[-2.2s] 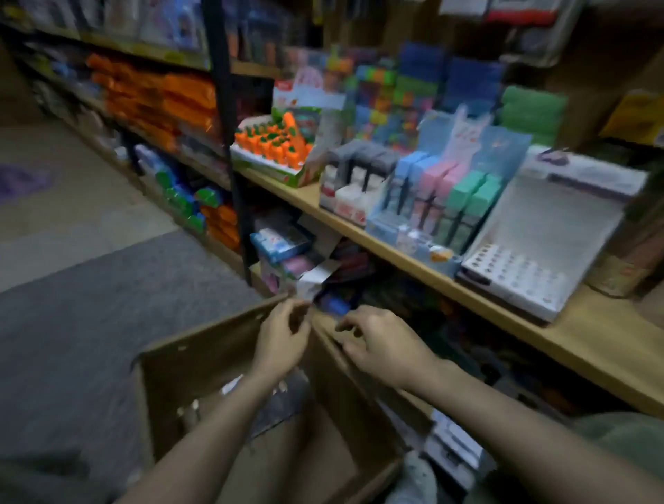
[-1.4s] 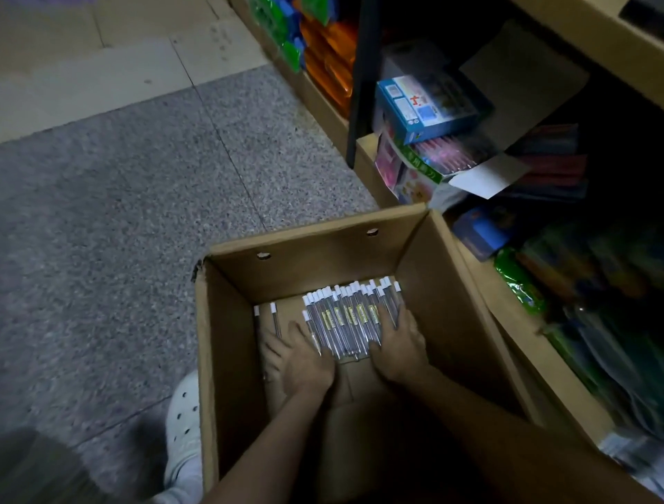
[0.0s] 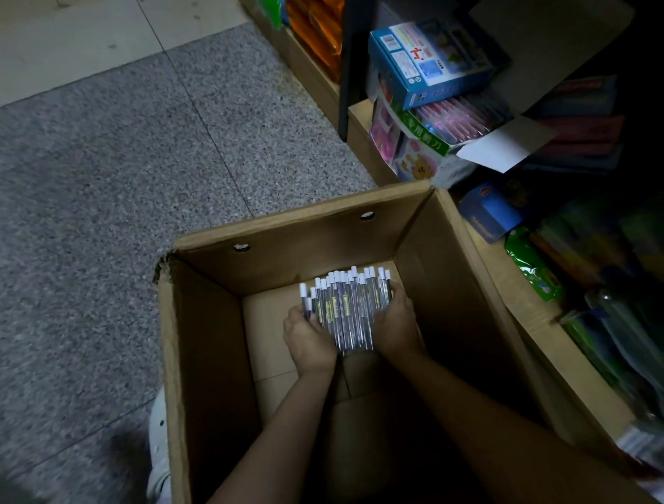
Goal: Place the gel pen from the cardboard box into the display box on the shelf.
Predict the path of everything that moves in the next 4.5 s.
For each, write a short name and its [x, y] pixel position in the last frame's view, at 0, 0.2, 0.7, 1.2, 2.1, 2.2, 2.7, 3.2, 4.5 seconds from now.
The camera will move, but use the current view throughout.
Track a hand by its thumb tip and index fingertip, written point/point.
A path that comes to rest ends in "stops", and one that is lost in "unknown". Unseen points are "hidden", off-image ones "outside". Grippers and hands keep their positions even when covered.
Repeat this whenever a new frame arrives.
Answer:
bunch of white-capped gel pens: [309, 307] [290, 309] [420, 297] hidden hidden hidden hidden hidden hidden
left hand: [309, 315]/[304, 308] [294, 315]/[289, 310] [485, 288]/[480, 282] unknown
right hand: [381, 313]/[394, 278] [382, 315]/[390, 281] [452, 311]/[470, 279] unknown

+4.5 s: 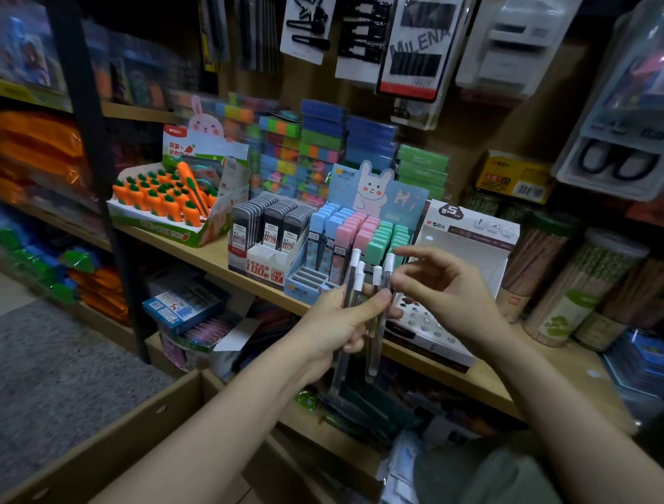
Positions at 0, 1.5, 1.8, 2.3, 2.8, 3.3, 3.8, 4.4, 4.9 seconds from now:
bunch of white-capped gel pens: [353, 317] [351, 315] [346, 313] [344, 311] [344, 316] [345, 311] [348, 310] [340, 307] [340, 302]
white-capped gel pen: [382, 307] [416, 265] [413, 270] hidden hidden hidden hidden hidden hidden
white-capped gel pen: hidden [378, 321] [374, 320] [385, 293] [430, 262] [416, 270] [416, 270] hidden hidden
white-capped gel pen: hidden hidden hidden hidden hidden hidden hidden [406, 265] [425, 266]
left hand: [389, 292]/[392, 294] [382, 304]/[390, 304] [381, 300]/[385, 302] [383, 298]/[384, 290] [364, 307]/[378, 289] [365, 303]/[376, 275] [368, 296]/[382, 281] [365, 288]/[381, 273] [356, 311]/[370, 283]
right hand: [395, 279]/[390, 254] [417, 247]/[424, 221] [415, 256]/[423, 230] [385, 268]/[384, 242] [435, 236]/[449, 224] [421, 244]/[430, 240] [416, 251]/[427, 246] [408, 248]/[417, 216] [429, 248]/[441, 220]

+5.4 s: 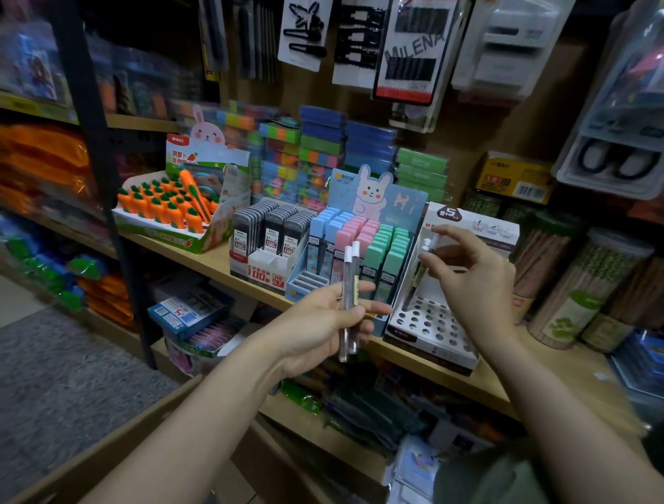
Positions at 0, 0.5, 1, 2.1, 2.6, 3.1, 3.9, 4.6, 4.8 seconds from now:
white-capped gel pen: hidden hidden [394, 280] [448, 262] [443, 265] [434, 269] stops
white-capped gel pen: hidden hidden [378, 295] [387, 296] [387, 301] [385, 298] [448, 263] [447, 272] [441, 271]
left hand: [365, 313]/[377, 288] [368, 304]/[382, 290] [393, 318]/[405, 307] [386, 306]/[403, 311] [387, 311]/[405, 316] [386, 309]/[396, 308] [397, 305]/[400, 290] [400, 357]/[416, 320] [397, 354]/[416, 320]
right hand: [421, 255]/[429, 226] [410, 269]/[419, 244] [395, 263]/[402, 236] [451, 243]/[466, 215] [447, 249]/[455, 226] [441, 245]/[443, 232] [462, 241]/[477, 219] [459, 247]/[467, 235] [450, 247]/[457, 234]

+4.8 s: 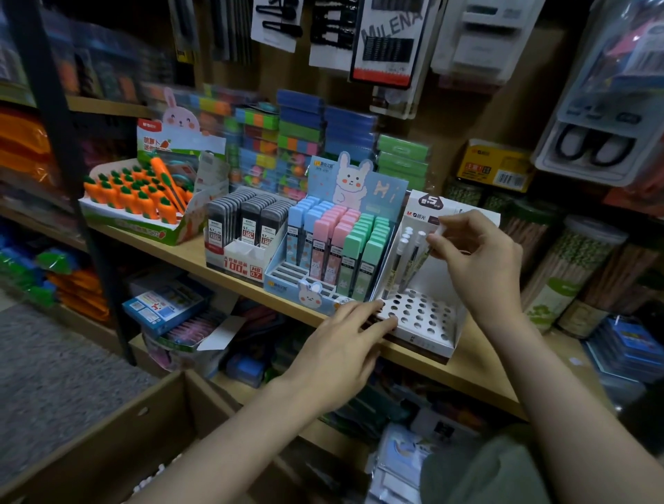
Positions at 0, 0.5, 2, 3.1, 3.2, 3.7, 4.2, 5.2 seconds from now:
bunch of white-capped gel pens: hidden hidden [164, 503] [176, 421] [174, 379] [265, 311] [317, 308] [343, 314]
white-capped gel pen: [420, 260] [408, 267] hidden hidden hidden hidden hidden hidden
white-capped gel pen: hidden hidden hidden hidden hidden hidden [425, 205] [406, 268]
left hand: [376, 345]/[396, 310] [374, 351]/[397, 311] outside [152, 393]/[162, 411] [162, 347]/[167, 370] [280, 292]/[289, 304] [333, 286]/[342, 293] [361, 296]/[373, 299]
right hand: [429, 235]/[436, 222] [408, 251]/[417, 233] [180, 493]/[195, 480] [181, 419]/[173, 433] [190, 378]/[184, 401] [270, 318]/[257, 340] [419, 204]/[399, 203] [407, 260]/[419, 223]

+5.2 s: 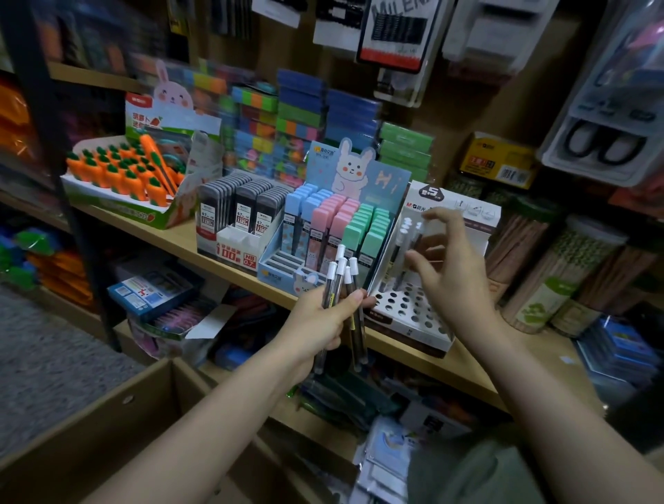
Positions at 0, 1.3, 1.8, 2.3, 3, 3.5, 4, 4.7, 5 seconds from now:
bunch of white-capped gel pens: [340, 307] [339, 307] [327, 309] [322, 307] [325, 304] [331, 314] [329, 315] [344, 303] [346, 304]
white-capped gel pen: hidden [410, 255] [424, 258] [407, 265] hidden hidden hidden hidden hidden
white-capped gel pen: hidden hidden [344, 315] [350, 310] [364, 302] [454, 244] [435, 255] [424, 255] [418, 260]
left hand: [359, 289]/[372, 293] [363, 290]/[372, 297] [350, 291]/[361, 280] [358, 299]/[360, 298] [370, 296]/[374, 293] [355, 306]/[370, 289] [359, 285]/[371, 279] [361, 297]/[371, 276] [365, 299]/[371, 291]
right hand: [407, 254]/[422, 216] [413, 247]/[424, 214] [436, 242]/[445, 214] [414, 250]/[420, 220] [373, 273]/[377, 238] [473, 219]/[489, 199] [451, 229]/[461, 208] [435, 235]/[441, 216] [426, 244]/[430, 227]

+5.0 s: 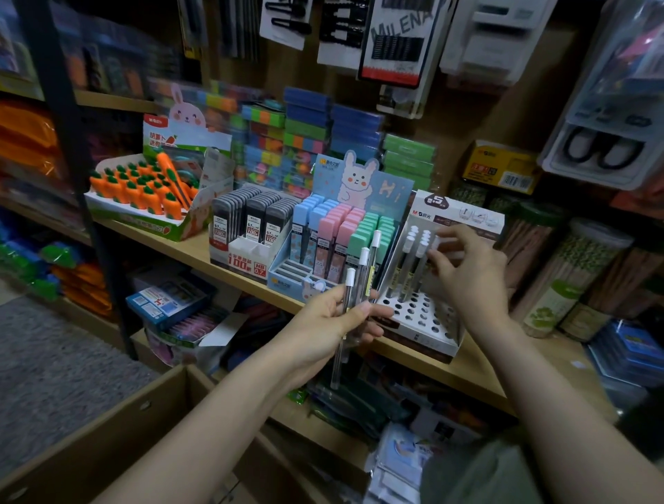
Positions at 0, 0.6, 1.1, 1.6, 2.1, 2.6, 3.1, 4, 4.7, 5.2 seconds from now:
white-capped gel pen: hidden [383, 273] [447, 258] [438, 259] [424, 269] hidden hidden hidden hidden hidden
white-capped gel pen: hidden hidden hidden hidden hidden [385, 267] [392, 271] [437, 264] [426, 269] hidden
white-capped gel pen: hidden hidden hidden hidden hidden [349, 308] [352, 314] [351, 293] [365, 298] [380, 296]
left hand: [370, 305]/[376, 297] [375, 301]/[389, 303] [360, 312]/[366, 278] [357, 302]/[371, 284] [358, 297]/[366, 283] [371, 301]/[382, 280] [374, 304]/[385, 294] [354, 299]/[370, 288] [363, 310]/[367, 297] [372, 306]/[385, 301]
right hand: [430, 250]/[434, 234] [382, 263]/[392, 225] [454, 238]/[478, 211] [439, 246]/[455, 221] [431, 257]/[435, 234] [388, 260]/[407, 218] [395, 262]/[411, 224] [443, 252]/[455, 224] [425, 263]/[433, 236] [395, 268]/[406, 232]

